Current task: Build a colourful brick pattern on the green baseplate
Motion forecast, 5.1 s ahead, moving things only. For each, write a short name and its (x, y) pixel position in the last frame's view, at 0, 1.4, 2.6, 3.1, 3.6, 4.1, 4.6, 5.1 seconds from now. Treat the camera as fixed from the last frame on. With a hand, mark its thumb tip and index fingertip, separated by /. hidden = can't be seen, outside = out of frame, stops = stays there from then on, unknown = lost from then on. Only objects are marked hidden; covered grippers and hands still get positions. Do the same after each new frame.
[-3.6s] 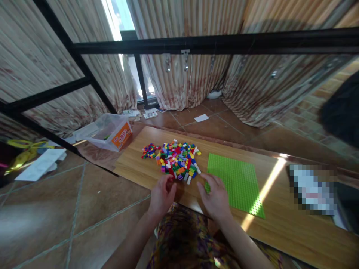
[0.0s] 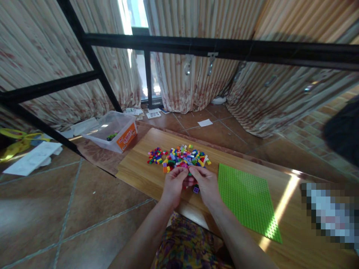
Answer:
blue brick: hidden hidden (192, 164) (185, 164) (187, 167) (190, 165) (189, 163) hidden
left hand: (191, 169)/(190, 172) (186, 164)/(189, 162) (196, 170)/(194, 161) (190, 167)/(188, 163) (190, 170)/(193, 168) (189, 172)/(194, 169) (191, 167)/(194, 165) (187, 164)/(191, 160)
right hand: (191, 168)/(189, 169) (197, 156)/(198, 156) (197, 163)/(194, 161) (194, 167)/(191, 164) (189, 170)/(188, 170) (194, 166)/(193, 170) (194, 165)/(192, 168) (196, 163)/(195, 166)

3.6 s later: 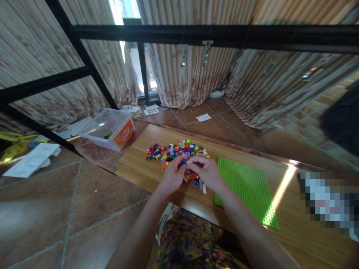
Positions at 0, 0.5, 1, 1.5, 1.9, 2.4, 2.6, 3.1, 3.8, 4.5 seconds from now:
left hand: (188, 164)/(191, 162) (187, 167)/(192, 163) (190, 161)/(192, 159) (185, 159)/(189, 155) (174, 156)/(177, 151) (168, 161)/(171, 152) (167, 161)/(170, 153) (163, 167)/(163, 158) (167, 174)/(168, 161) (165, 173)/(166, 161)
right hand: (187, 164)/(187, 164) (192, 160)/(191, 164) (192, 159)/(191, 162) (194, 157)/(194, 160) (199, 161)/(196, 158) (198, 164)/(196, 163) (192, 161)/(189, 160) (179, 158)/(177, 157) (179, 157)/(176, 150) (185, 154)/(181, 149)

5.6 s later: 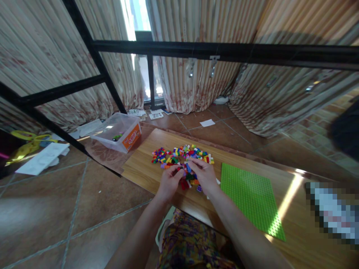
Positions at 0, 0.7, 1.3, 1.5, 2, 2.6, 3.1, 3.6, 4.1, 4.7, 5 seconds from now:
grey brick: hidden hidden hidden hidden hidden (181, 166) (174, 168) hidden hidden hidden hidden
lavender brick: (188, 167) (190, 158) (188, 158) hidden hidden hidden hidden hidden hidden hidden hidden
left hand: (185, 169)/(186, 168) (189, 159)/(192, 160) (187, 161)/(189, 160) (183, 164)/(186, 160) (178, 157)/(180, 156) (183, 167)/(183, 168) (175, 170)/(177, 166) (173, 179)/(172, 178) (174, 174)/(175, 172) (173, 171)/(176, 168) (182, 165)/(183, 169)
right hand: (188, 161)/(186, 159) (190, 156)/(190, 155) (191, 161)/(189, 158) (191, 158)/(188, 156) (185, 149)/(182, 147) (186, 170)/(181, 162) (193, 167)/(187, 163) (188, 179)/(186, 176) (194, 173)/(190, 169) (179, 170)/(176, 169) (185, 164)/(180, 162)

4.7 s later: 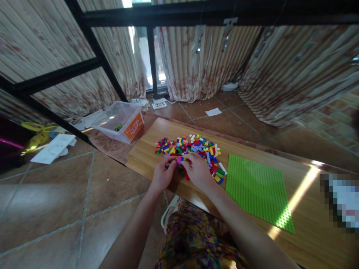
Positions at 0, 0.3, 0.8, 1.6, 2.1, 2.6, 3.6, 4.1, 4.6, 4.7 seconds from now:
dark green brick: hidden hidden hidden hidden hidden hidden (258, 189) (300, 237) (292, 242) (265, 228)
purple brick: (179, 160) (184, 158) (192, 153) (195, 152) (195, 154) hidden hidden hidden hidden hidden
left hand: (177, 161)/(179, 159) (186, 156)/(186, 160) (192, 148)/(191, 156) (193, 146)/(196, 152) (193, 148)/(194, 156) (183, 149)/(185, 157) (205, 187)/(205, 176) (205, 185)/(199, 178) (207, 179)/(201, 177) (209, 180)/(202, 179)
right hand: (182, 161)/(180, 159) (189, 155)/(184, 153) (194, 149)/(192, 151) (194, 148)/(193, 148) (194, 150)/(192, 150) (203, 151)/(199, 149) (262, 192)/(256, 185) (304, 249)/(289, 234) (301, 249)/(278, 231) (276, 225)/(255, 215)

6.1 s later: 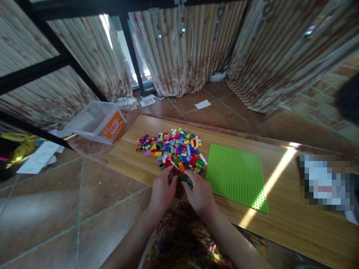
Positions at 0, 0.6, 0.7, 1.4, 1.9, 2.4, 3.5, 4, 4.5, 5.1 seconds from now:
dark green brick: (187, 181) (207, 170) (206, 172) (203, 172) (252, 169) (262, 167) (291, 180) stops
grey brick: hidden hidden hidden (174, 176) (196, 178) (213, 167) (224, 163) (228, 163) (234, 194) (210, 178)
light grey brick: hidden (190, 171) (190, 171) (190, 169) (233, 166) (232, 163) (233, 162) (255, 164) (231, 160) (235, 161)
left hand: (176, 176)/(175, 166) (185, 184)/(189, 182) (183, 183)/(188, 180) (179, 182)/(179, 168) (200, 182)/(202, 173) (214, 171)/(216, 164) (222, 165)/(225, 156) (226, 165)/(230, 163) (229, 194)/(236, 194) (207, 179)/(212, 176)
right hand: (184, 182)/(182, 173) (201, 168)/(201, 162) (199, 170)/(199, 163) (191, 170)/(189, 172) (234, 165)/(231, 167) (251, 169)/(248, 158) (233, 165)/(230, 161) (257, 166)/(252, 163) (234, 162)/(229, 160) (238, 163)/(232, 161)

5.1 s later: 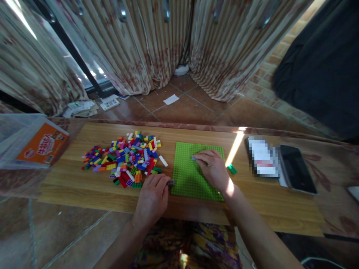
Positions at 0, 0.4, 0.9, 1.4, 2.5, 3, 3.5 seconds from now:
left hand: (167, 185)/(172, 180) (165, 183)/(175, 171) (185, 163)/(191, 153) (178, 168)/(184, 157) (180, 169)/(185, 155) (182, 169)/(188, 155) (185, 163)/(188, 160)

